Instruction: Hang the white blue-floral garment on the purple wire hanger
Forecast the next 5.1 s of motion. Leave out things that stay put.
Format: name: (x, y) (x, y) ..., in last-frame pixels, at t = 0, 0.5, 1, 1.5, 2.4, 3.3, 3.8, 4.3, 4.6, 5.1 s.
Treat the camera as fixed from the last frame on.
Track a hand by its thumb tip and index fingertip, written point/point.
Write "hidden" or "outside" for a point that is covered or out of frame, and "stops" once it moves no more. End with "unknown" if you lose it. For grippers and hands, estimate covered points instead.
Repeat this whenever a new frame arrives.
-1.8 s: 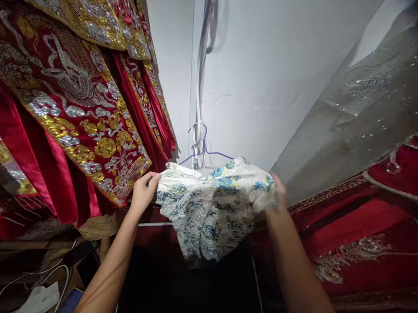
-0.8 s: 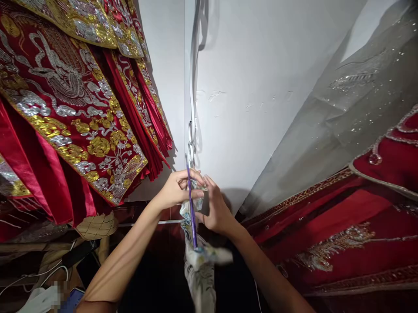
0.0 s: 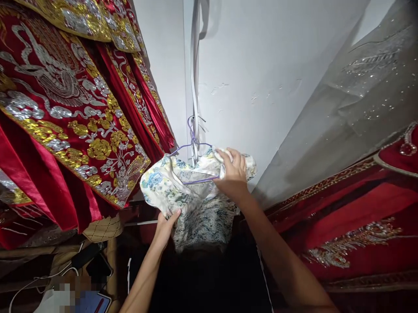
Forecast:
white blue-floral garment: (198, 198) (178, 195) (192, 189) (198, 185) (185, 193) (206, 190) (204, 227) (191, 214) (192, 207) (197, 205)
left hand: (175, 209)/(174, 203) (175, 215)/(178, 211) (189, 223)/(171, 211) (200, 223)/(201, 227) (189, 164)/(190, 156) (183, 203)/(182, 204) (203, 195)/(206, 193) (166, 214)/(166, 217) (158, 193)/(156, 196) (161, 188)/(163, 167)
right hand: (214, 174)/(217, 152) (193, 206)/(197, 216) (203, 219)/(204, 234) (200, 212)/(202, 224) (194, 159)/(192, 168) (207, 209)/(208, 220) (199, 203)/(191, 200) (208, 176)/(203, 172) (217, 180)/(212, 180) (218, 181)/(214, 182)

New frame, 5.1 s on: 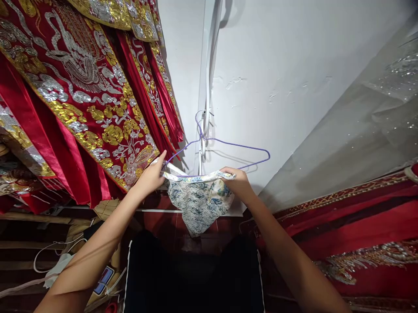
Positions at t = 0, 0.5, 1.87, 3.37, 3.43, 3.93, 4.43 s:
white blue-floral garment: (199, 198) (198, 202) (205, 194) (204, 189) (203, 191) (190, 191) (188, 189)
purple wire hanger: (203, 142) (204, 141) (200, 137) (218, 128) (209, 132) (206, 140) (206, 140)
left hand: (166, 178)/(170, 158) (175, 158)/(181, 155) (177, 146)/(176, 150) unknown
right hand: (223, 178)/(219, 178) (233, 176)/(238, 157) unknown

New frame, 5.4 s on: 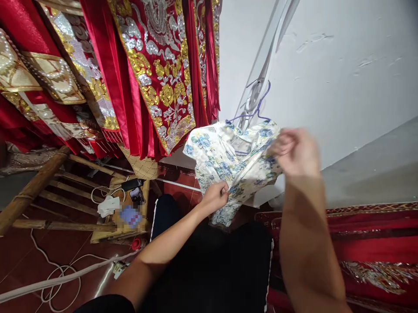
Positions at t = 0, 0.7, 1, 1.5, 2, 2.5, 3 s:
left hand: (229, 193)/(226, 195) (231, 195)/(229, 196) (231, 195)/(229, 196) (231, 195)/(230, 197) (229, 195)/(227, 197) (234, 198)/(233, 200) (260, 124)/(262, 125)
right hand: (287, 126)/(294, 140) (234, 171)/(238, 175) (235, 172)/(238, 163) (242, 169)/(241, 167) (241, 172)/(240, 168) (260, 137)/(255, 136) (266, 129)/(269, 130)

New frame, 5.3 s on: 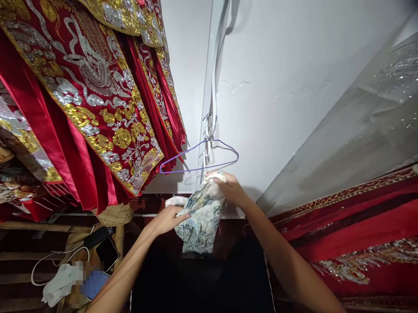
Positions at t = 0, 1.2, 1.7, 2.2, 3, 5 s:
white blue-floral garment: (201, 213) (213, 207) (220, 197) (217, 194) (218, 236) (191, 193)
purple wire hanger: (206, 143) (217, 143) (213, 143) (215, 141) (188, 173) (209, 143)
left hand: (192, 216)/(183, 223) (192, 155)/(197, 151) (179, 155)/(178, 159) (171, 160)/(170, 167) (200, 161)/(201, 171) unknown
right hand: (213, 177)/(209, 179) (245, 199)/(244, 177) unknown

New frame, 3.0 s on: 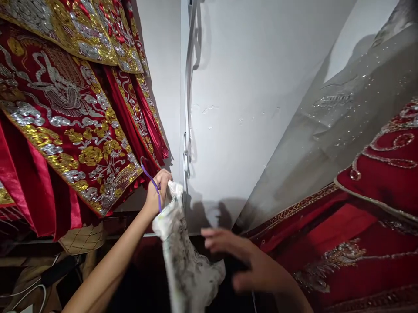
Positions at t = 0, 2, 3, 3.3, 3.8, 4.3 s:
white blue-floral garment: (184, 256) (167, 210) (181, 204) (178, 206) (167, 199) (186, 210)
purple wire hanger: (158, 190) (175, 162) stops
right hand: (219, 273)/(210, 233) (183, 232)/(185, 248) (185, 173)/(183, 181) (179, 176)/(176, 186) (179, 199)/(179, 209) (190, 217)/(190, 230)

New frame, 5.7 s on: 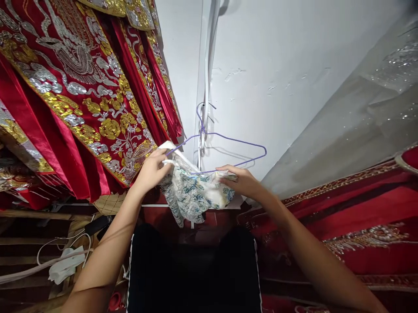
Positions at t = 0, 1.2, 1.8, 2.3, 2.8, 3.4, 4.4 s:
white blue-floral garment: (195, 191) (206, 185) (195, 196) (197, 236) (207, 178) (191, 176) (194, 181)
purple wire hanger: (202, 136) (199, 132) (173, 145) (205, 173) (215, 122) (208, 134) (208, 134)
left hand: (172, 167)/(170, 170) (165, 149)/(168, 150) (179, 143)/(182, 148) (221, 172)/(235, 167) (174, 172)/(181, 171) (186, 192)/(188, 187) unknown
right hand: (221, 179)/(217, 170) (259, 156)/(242, 154) (226, 188)/(209, 186) (206, 183)/(214, 158) (220, 153)/(240, 129) (201, 197)/(202, 195) (207, 209)/(205, 216)

